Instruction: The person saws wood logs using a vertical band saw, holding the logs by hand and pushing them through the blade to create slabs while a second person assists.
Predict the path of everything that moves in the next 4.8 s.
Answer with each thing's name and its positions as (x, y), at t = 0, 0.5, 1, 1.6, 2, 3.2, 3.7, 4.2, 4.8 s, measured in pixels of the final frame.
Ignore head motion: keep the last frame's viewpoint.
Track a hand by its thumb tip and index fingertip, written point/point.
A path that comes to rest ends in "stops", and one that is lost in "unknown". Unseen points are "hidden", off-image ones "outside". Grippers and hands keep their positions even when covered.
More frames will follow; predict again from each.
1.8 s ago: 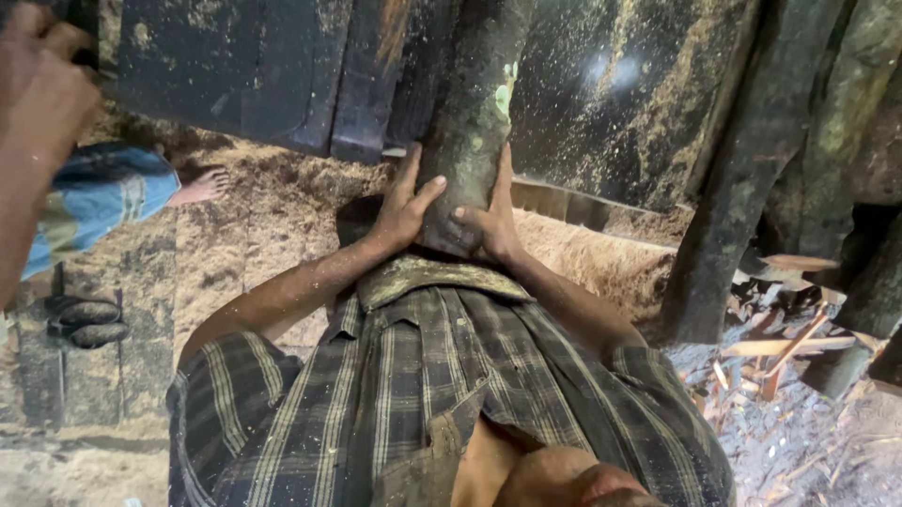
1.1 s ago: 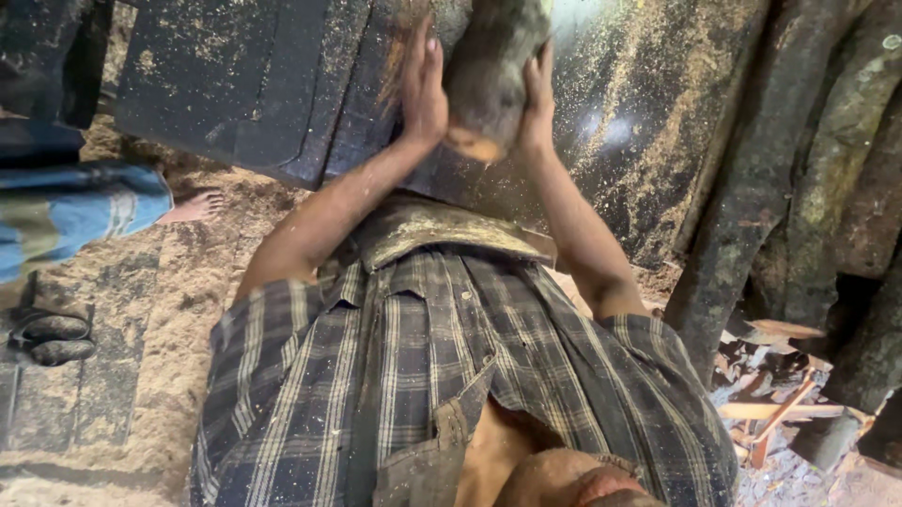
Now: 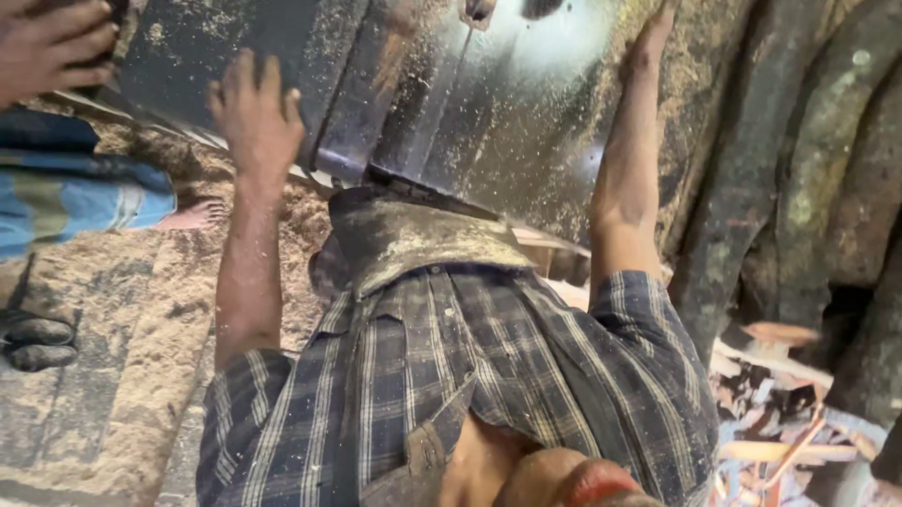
log with pale green lichen spots: hidden (534, 165) (410, 279) (408, 232) (402, 193) (360, 98) (225, 22) hidden hidden
dark slender log with an orange knot: (747, 176) (747, 176) (747, 176) (747, 176) (747, 176) (747, 176) (747, 176) (570, 274) (512, 194)
left hand: (296, 98)/(271, 61) (446, 237)/(444, 213) (342, 364)/(367, 357) (336, 341)/(349, 331) (339, 294)/(358, 283) (307, 175)/(315, 144) outside (482, 308)/(488, 291) (496, 260)/(483, 211)
right hand: outside/(684, 5) (532, 117)/(589, 72) (381, 317)/(443, 259) (370, 289)/(428, 228) (378, 234)/(431, 177) (349, 217)/(347, 206) (453, 240)/(513, 205) (540, 366)/(568, 359) (503, 243)/(513, 225)

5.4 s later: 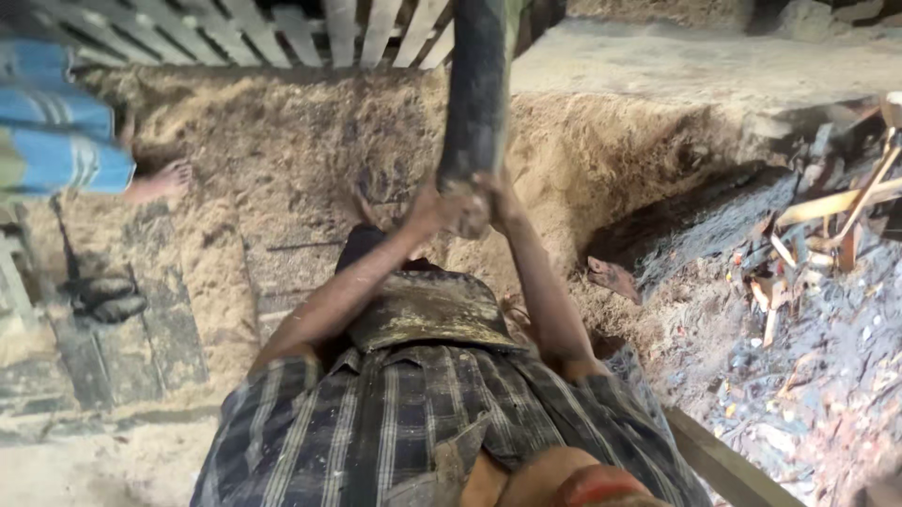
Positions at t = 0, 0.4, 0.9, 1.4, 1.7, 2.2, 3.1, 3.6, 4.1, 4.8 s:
dark slender log with an orange knot: (479, 85) (434, 108) (400, 53) (418, 87) (397, 109) (372, 60) (402, 119) (400, 102) (382, 71) outside
left hand: (478, 199)/(456, 161) (431, 277)/(414, 242) (417, 285)/(394, 239) (436, 284)/(389, 227) (406, 225)/(410, 202) (406, 287)/(389, 238) (429, 316)/(403, 263) (430, 286)/(372, 223) (417, 257)/(401, 214) (424, 191)/(400, 150)
right hand: (469, 178)/(484, 139) (433, 251)/(474, 206) (409, 267)/(453, 212) (422, 239)/(447, 203) (422, 230)/(453, 201) (390, 266)/(442, 205) (404, 290)/(455, 228) (411, 265)/(452, 209) (402, 237)/(444, 180) (416, 175)/(446, 122)

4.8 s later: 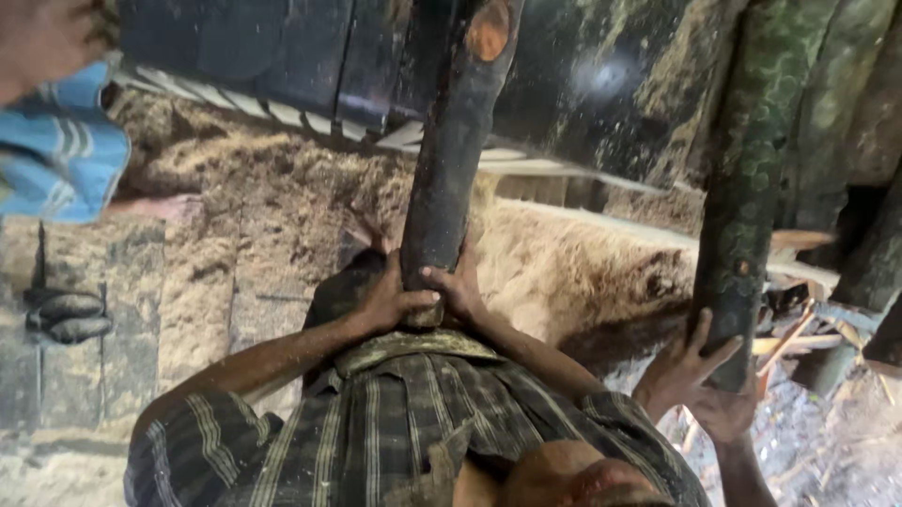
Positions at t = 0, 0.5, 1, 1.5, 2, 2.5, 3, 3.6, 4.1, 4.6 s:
dark slender log with an orange knot: (458, 134) (459, 95) (458, 54) (457, 6) outside hidden hidden (548, 142) (468, 273) (458, 317)
left hand: (431, 298)/(410, 248) (448, 228)/(420, 173) (428, 114)/(419, 92) (401, 5)/outside outside (318, 48)/(307, 37) (350, 38)/(333, 28) (537, 170)/(526, 168) (442, 386)/(426, 372) (427, 452)/(427, 440)
right hand: (426, 281)/(460, 230) (437, 189)/(469, 147) (459, 87)/(490, 70) (481, 16)/outside outside outside (641, 124)/(634, 120) (550, 146)/(554, 124) (447, 382)/(495, 335) (437, 456)/(478, 394)

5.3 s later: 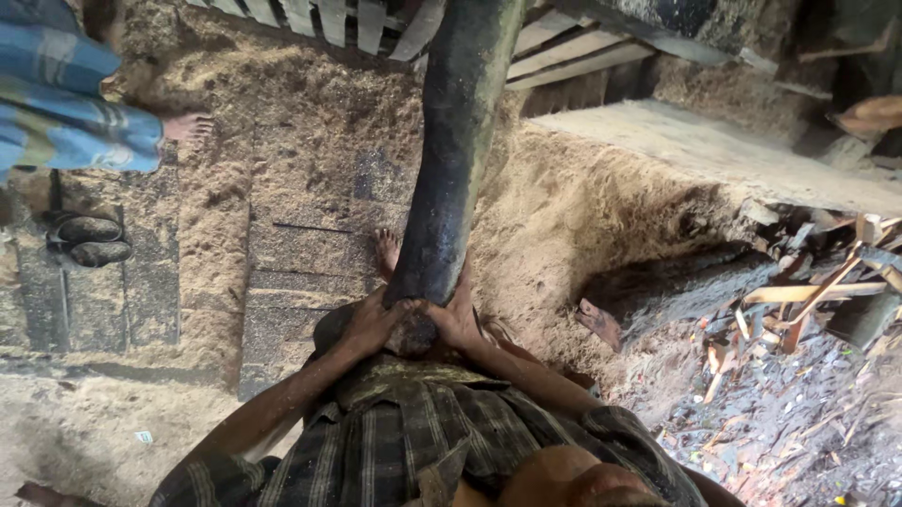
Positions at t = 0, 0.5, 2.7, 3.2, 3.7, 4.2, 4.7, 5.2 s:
dark slender log with an orange knot: (454, 155) (464, 135) outside outside outside outside (474, 75) (455, 172)
left hand: (408, 300)/(403, 288) (419, 279)/(410, 271) outside (452, 44)/outside (451, 35)/(428, 36) (524, 22)/(527, 24) (434, 280)/(414, 254) (434, 371)/(396, 296)
right hand: (415, 306)/(465, 246) (425, 285)/(471, 227) outside outside outside outside (435, 187)/(498, 133) (417, 264)/(483, 189)

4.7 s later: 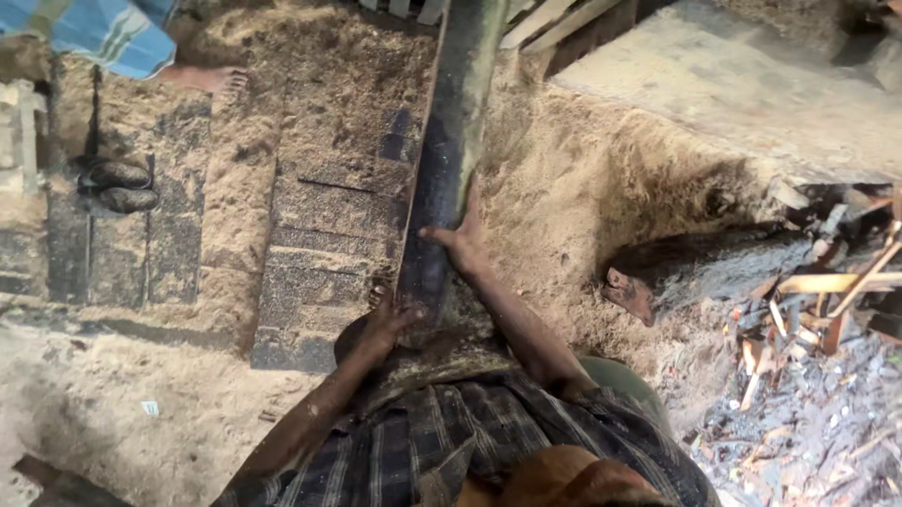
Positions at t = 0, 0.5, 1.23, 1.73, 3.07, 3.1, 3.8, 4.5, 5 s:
dark slender log with an orange knot: (451, 141) (431, 236) (413, 367) (406, 311) (496, 40) (496, 40) hidden hidden hidden
greenish mossy log: (788, 20) (788, 20) (788, 20) hidden (768, 193) (771, 185) (671, 78) (617, 217) (563, 341)
left hand: (424, 308)/(408, 279) (422, 393)/(389, 322) (402, 470)/(377, 394) (376, 473)/(362, 385) (529, 163)/(525, 131) (548, 169)/(551, 138) (704, 57)/(688, 1) (582, 241)/(578, 214) (533, 401)/(513, 353)
right hand: (421, 229)/(481, 174) (406, 300)/(466, 228) (382, 401)/(448, 325) (360, 451)/(405, 339) (833, 202)/(825, 180) (841, 200)/(825, 173) (721, 60)/(724, 37) (584, 286)/(649, 200) (516, 416)/(561, 333)

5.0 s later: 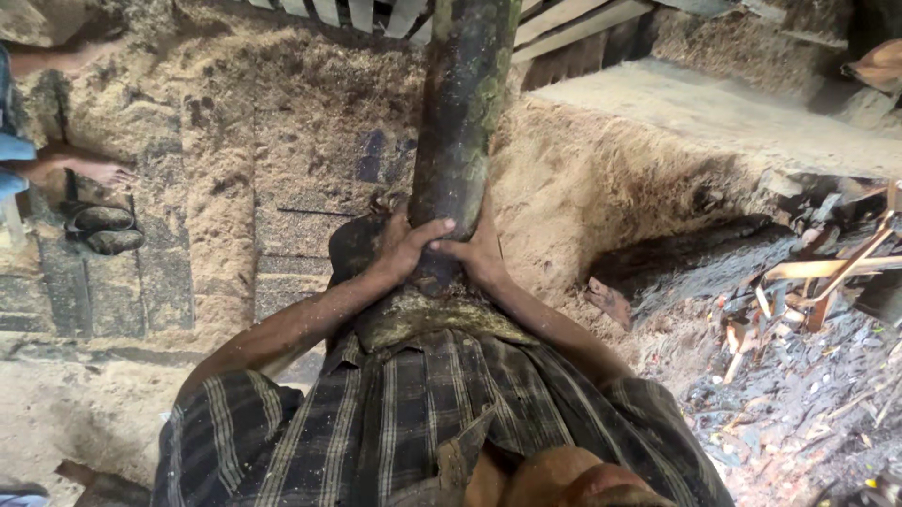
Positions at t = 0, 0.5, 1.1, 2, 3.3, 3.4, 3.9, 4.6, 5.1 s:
greenish mossy log: (459, 127) (462, 128) (468, 108) outside outside outside hidden hidden (603, 51)
left hand: (447, 227)/(438, 202) (451, 218)/(443, 196) (454, 214)/(432, 190) (459, 54)/(440, 61) outside outside outside outside (472, 16)/outside
right hand: (433, 247)/(485, 177) (441, 236)/(488, 175) (440, 226)/(478, 170) (456, 71)/(501, 22) outside outside (751, 156)/(847, 76) (869, 58)/outside outside

